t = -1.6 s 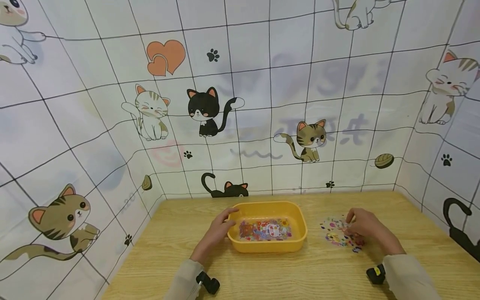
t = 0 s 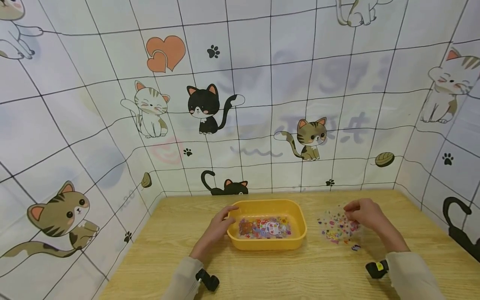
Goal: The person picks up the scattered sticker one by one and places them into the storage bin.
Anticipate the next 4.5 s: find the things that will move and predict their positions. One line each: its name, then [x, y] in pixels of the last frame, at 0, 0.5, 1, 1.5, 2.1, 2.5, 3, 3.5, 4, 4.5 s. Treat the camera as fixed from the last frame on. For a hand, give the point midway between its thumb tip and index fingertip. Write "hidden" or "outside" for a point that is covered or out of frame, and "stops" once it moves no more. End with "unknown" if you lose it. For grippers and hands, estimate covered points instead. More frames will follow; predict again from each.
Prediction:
clear sticker sheet with small multicolored dots: [337, 226] [339, 225] [339, 223] [339, 222] [338, 219] [338, 217] [336, 213] [329, 209] [310, 200] [276, 206]
right hand: [349, 211] [349, 209] [349, 208] [348, 208] [346, 206] [345, 203] [343, 199] [336, 195] [315, 189] [278, 195]

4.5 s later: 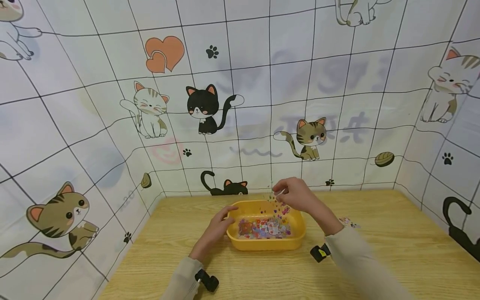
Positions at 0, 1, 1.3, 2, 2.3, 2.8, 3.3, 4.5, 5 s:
clear sticker sheet with small multicolored dots: [275, 207] [263, 222] [263, 226] stops
right hand: [277, 195] [274, 210] [280, 213] [281, 223] [281, 222] [280, 220] [280, 216] [329, 214] [349, 222]

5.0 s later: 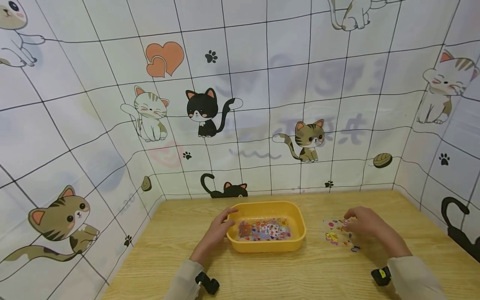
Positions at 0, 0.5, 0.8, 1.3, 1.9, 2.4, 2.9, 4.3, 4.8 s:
clear sticker sheet with yellow and pink figures: [341, 235] [342, 234] [342, 234] [343, 233] [342, 232] [339, 232] [340, 226] [337, 208] [331, 206]
right hand: [348, 223] [354, 228] [354, 229] [354, 231] [355, 232] [353, 227] [354, 222] [350, 205] [343, 202]

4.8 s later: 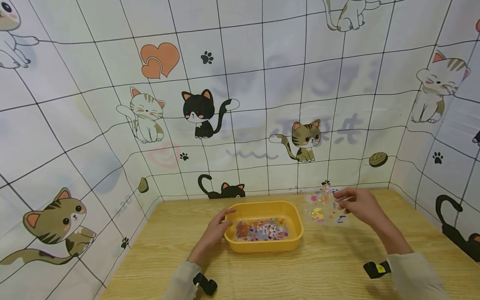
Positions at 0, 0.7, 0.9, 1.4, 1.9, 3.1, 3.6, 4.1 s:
clear sticker sheet with yellow and pink figures: [326, 206] [302, 204] [293, 206] [280, 209] [266, 219] [262, 228] stops
right hand: [340, 201] [314, 197] [304, 199] [284, 201] [267, 205] [277, 219] [278, 223] [278, 225]

